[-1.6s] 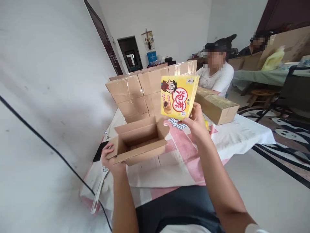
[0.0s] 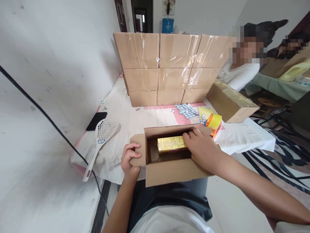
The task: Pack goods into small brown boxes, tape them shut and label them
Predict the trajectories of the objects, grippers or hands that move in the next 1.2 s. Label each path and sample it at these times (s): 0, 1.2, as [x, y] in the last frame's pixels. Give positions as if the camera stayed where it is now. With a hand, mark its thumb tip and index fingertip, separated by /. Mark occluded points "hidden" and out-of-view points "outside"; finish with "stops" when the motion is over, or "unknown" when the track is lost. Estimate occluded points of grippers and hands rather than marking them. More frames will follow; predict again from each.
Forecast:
small brown cardboard box: [172, 157] [171, 143]
yellow snack box: [172, 144] [170, 133]
left hand: [140, 154]/[139, 158] [149, 143]/[146, 132]
right hand: [195, 147]/[187, 141] [200, 135]/[196, 120]

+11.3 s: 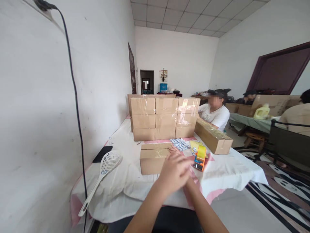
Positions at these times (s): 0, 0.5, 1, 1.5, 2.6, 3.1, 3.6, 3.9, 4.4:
tape dispenser with yellow roll: [200, 157] [200, 154] [197, 158] [195, 163] [218, 193] [243, 199] [199, 159] [198, 161] [197, 158]
left hand: [189, 167]/[193, 164] [167, 156]/[163, 147] [171, 151]/[167, 143] [187, 168]/[183, 173] [212, 219]/[203, 217] [153, 176]/[155, 175] [152, 176]/[147, 165] [155, 177]/[147, 164] [156, 178]/[148, 166]

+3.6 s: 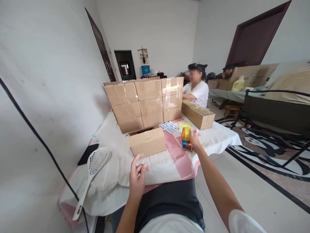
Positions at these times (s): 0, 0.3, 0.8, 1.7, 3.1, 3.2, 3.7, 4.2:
strip of clear tape: [143, 159] [145, 160] [148, 159] [144, 128] stops
left hand: [143, 164]/[137, 155] [146, 165]/[137, 154] [147, 165]/[137, 156] [154, 147]/[141, 128] [152, 146]/[141, 132] stops
right hand: [190, 127]/[188, 133] [191, 139]/[190, 142] [155, 154]/[155, 157] [145, 127]/[147, 128] [146, 133]/[147, 129] stops

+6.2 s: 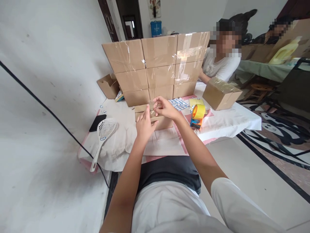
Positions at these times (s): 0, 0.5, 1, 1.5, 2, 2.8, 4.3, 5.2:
left hand: [156, 121]/[148, 105] [156, 120]/[148, 104] [157, 120]/[147, 104] [152, 113]/[155, 115] [151, 111]/[146, 101] [155, 117]/[145, 100] [154, 113]/[143, 99] [155, 113]/[142, 100]
right hand: [154, 111]/[154, 103] [154, 110]/[156, 101] [156, 107]/[157, 99] [156, 105]/[156, 101] [157, 101]/[158, 99] [157, 110]/[155, 101] [158, 111]/[155, 104] [157, 105]/[157, 104]

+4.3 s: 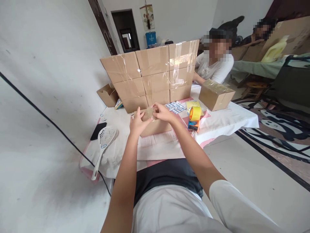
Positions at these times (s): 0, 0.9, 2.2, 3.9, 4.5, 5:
small brown cardboard box: [152, 124] [152, 123] [152, 124] [151, 115] [147, 111] [142, 115]
left hand: [152, 118]/[140, 106] [152, 118]/[140, 106] [152, 118]/[139, 107] [151, 120]/[152, 113] [146, 117]/[148, 108] [134, 121]/[134, 110]
right hand: [155, 116]/[152, 110] [154, 110]/[154, 109] [153, 109]/[152, 102] [174, 106]/[175, 104] [174, 107]/[174, 106] [159, 106]/[159, 108]

